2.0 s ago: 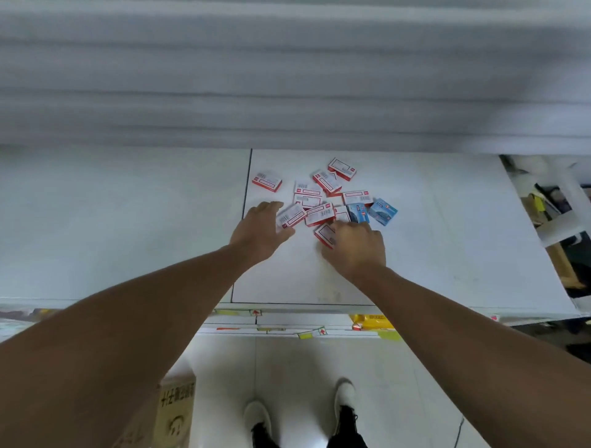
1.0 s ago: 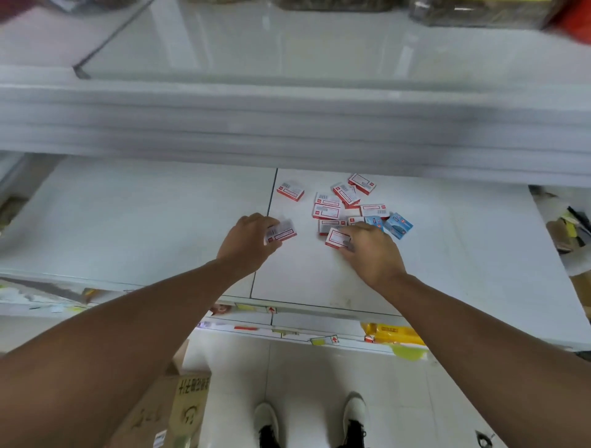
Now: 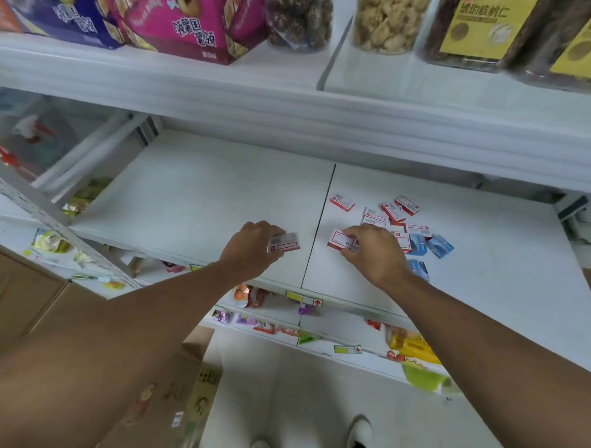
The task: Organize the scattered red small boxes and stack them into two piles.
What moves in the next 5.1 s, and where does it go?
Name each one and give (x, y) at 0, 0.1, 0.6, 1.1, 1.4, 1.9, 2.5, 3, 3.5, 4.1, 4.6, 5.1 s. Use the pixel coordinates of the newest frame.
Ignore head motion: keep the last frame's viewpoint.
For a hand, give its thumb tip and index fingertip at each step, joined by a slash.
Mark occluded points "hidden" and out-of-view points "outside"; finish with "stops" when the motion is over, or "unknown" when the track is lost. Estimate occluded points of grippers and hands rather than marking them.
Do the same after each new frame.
small red and white box: (284, 242) (281, 240) (278, 239) (280, 230) (281, 234) (283, 235) (283, 236) (283, 236) (289, 234) (291, 222) (293, 216) (294, 217)
small red and white box: (343, 241) (340, 239) (328, 234) (326, 231) (318, 230) (306, 224) (290, 224) (289, 221) (291, 222) (293, 210) (296, 205) (297, 207)
left hand: (281, 249)/(282, 231) (279, 246)/(280, 228) (275, 244)/(276, 230) (276, 236)/(280, 223) (278, 240)/(285, 228) (281, 244)/(283, 218) (263, 241)/(268, 224) (267, 211)/(271, 217) (269, 214)/(281, 216) (274, 200)/(291, 218) (275, 194)/(284, 200) (276, 218)/(270, 206)
right hand: (345, 246)/(346, 234) (343, 243)/(345, 231) (331, 238)/(330, 229) (329, 238)/(329, 229) (319, 233)/(321, 225) (307, 227)/(308, 223) (298, 219)/(295, 219) (306, 241)/(301, 234) (303, 227)/(304, 225) (306, 210)/(296, 211) (311, 207)/(301, 207) (308, 215)/(316, 212)

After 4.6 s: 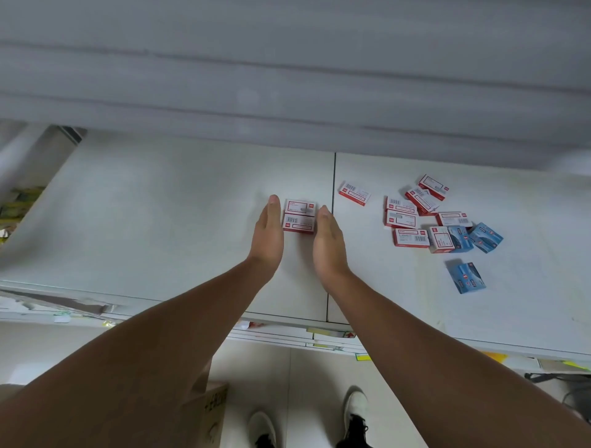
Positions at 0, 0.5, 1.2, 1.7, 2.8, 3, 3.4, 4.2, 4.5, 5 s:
left hand: (273, 200)/(284, 203) (284, 239)/(270, 218) (344, 285)/(324, 250) (432, 359)/(403, 296) (447, 308)/(424, 262) (428, 290)/(409, 248) (423, 267)/(406, 235) (408, 250)/(399, 225) stops
right hand: (325, 212)/(310, 212) (328, 229)/(333, 218) (384, 283)/(390, 250) (491, 365)/(488, 313) (513, 327)/(507, 294) (491, 301)/(489, 264) (471, 270)/(462, 245) (437, 232)/(438, 214) (426, 214)/(434, 200) (423, 208)/(429, 200)

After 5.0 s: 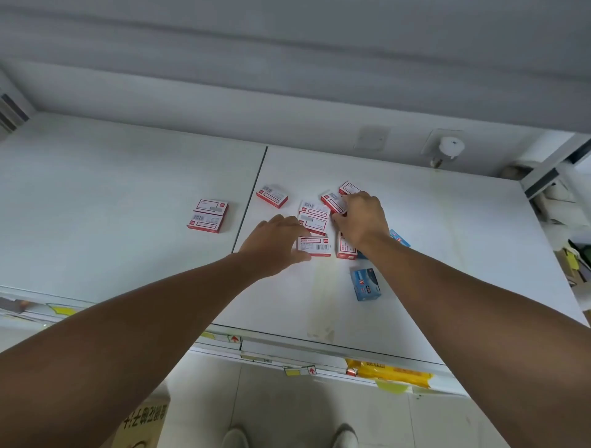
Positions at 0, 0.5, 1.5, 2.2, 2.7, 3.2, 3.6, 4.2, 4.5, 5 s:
small red and white box: (314, 246) (274, 243) (194, 319) (162, 300) (180, 274) (179, 274) (179, 274) (178, 273) (182, 268) (185, 258)
small red and white box: (333, 202) (326, 217) (274, 266) (214, 263) (209, 252) (188, 246) (183, 251) (183, 251) (185, 250) (185, 239)
left hand: (310, 253)/(309, 228) (270, 252)/(266, 230) (186, 329)/(184, 293) (155, 311)/(158, 281) (172, 281)/(177, 259) (168, 287)/(163, 255) (137, 279)/(145, 263) (136, 254)/(155, 247) (142, 242)/(163, 234) (152, 236)/(165, 230)
right hand: (332, 211)/(342, 204) (333, 225)/(336, 212) (285, 277)/(285, 246) (229, 273)/(230, 247) (218, 262)/(224, 248) (198, 256)/(201, 234) (212, 244)/(209, 228) (190, 264)/(215, 252) (198, 256)/(208, 242) (203, 241)/(205, 230)

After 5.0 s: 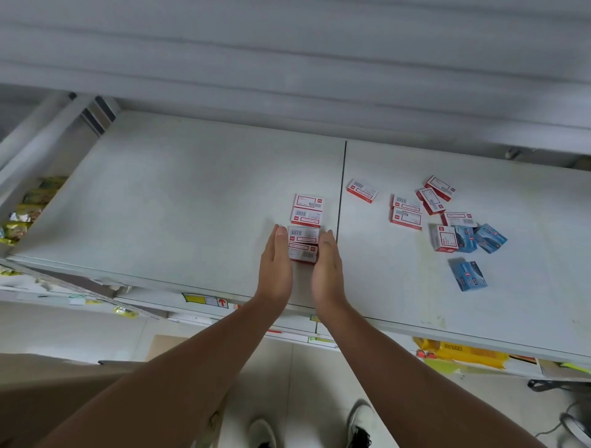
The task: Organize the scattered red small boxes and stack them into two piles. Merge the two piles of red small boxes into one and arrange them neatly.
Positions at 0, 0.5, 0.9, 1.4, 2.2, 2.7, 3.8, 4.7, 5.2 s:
small red and white box: (303, 252) (303, 241) stops
small red and white box: (304, 236) (304, 225) stops
left hand: (282, 233)/(296, 228) (288, 215)/(296, 213) (288, 211)/(298, 212) (289, 237)/(277, 218) (368, 299)/(353, 248) (496, 340)/(467, 284) (475, 299)/(461, 264) (405, 236)/(403, 212) (401, 234)/(399, 218)
right hand: (325, 237)/(318, 227) (323, 222)/(311, 214) (324, 219)/(310, 212) (333, 226)/(338, 215) (414, 288)/(421, 256) (547, 335)/(534, 294) (540, 302)/(528, 278) (455, 236)/(452, 224) (438, 227)/(438, 218)

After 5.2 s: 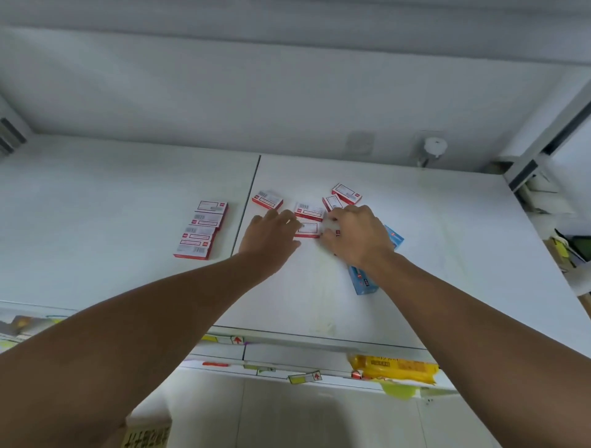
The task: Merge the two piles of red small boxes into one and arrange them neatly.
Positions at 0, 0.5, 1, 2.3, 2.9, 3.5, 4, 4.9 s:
small red and white box: (307, 229) (262, 249) (254, 256) (132, 357) (172, 295) (172, 288) (164, 291) (164, 291)
small red and white box: (309, 212) (306, 210) (301, 228) (235, 317) (218, 307) (211, 271) (185, 268) (163, 272)
left hand: (297, 239)/(297, 224) (255, 254)/(257, 233) (250, 261)/(246, 243) (115, 369)/(122, 331) (155, 311)/(167, 283) (166, 294)/(173, 270) (142, 308)/(145, 286) (130, 268)/(151, 260)
right hand: (326, 228)/(331, 221) (312, 218)/(314, 209) (308, 232)/(310, 226) (239, 328)/(240, 304) (220, 317)/(226, 302) (209, 277)/(217, 266) (181, 274)/(189, 253) (183, 281)/(182, 270)

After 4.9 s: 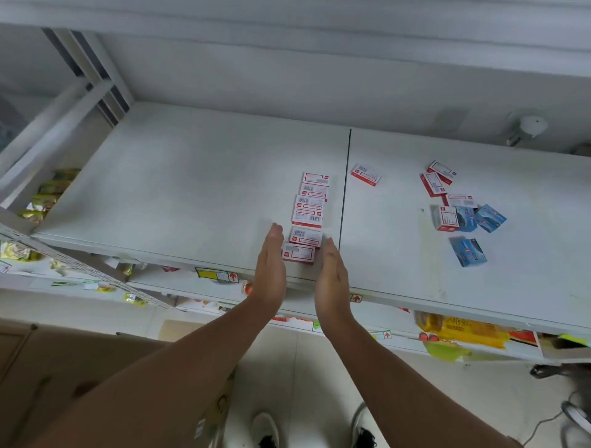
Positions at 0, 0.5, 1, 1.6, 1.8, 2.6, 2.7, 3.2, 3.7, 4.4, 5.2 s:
small red and white box: (298, 253) (302, 244) (306, 233) (309, 227) stops
small red and white box: (306, 236) (305, 230) (307, 219) (311, 213) stops
left hand: (277, 231)/(280, 225) (279, 220)/(288, 214) (288, 211)/(301, 206) (289, 205)/(300, 201) (299, 215)/(291, 207) (369, 254)/(358, 237) (396, 256)/(382, 241) (478, 295)/(454, 268) (415, 276)/(402, 254) (403, 254)/(394, 241) (379, 198)/(385, 185)
right hand: (327, 245)/(319, 235) (326, 233)/(317, 224) (328, 223)/(318, 214) (337, 215)/(323, 211) (342, 218)/(332, 214) (440, 272)/(440, 247) (476, 278)/(472, 251) (560, 299)/(542, 266) (493, 292)/(490, 266) (460, 202)/(457, 197) (440, 188)/(442, 191)

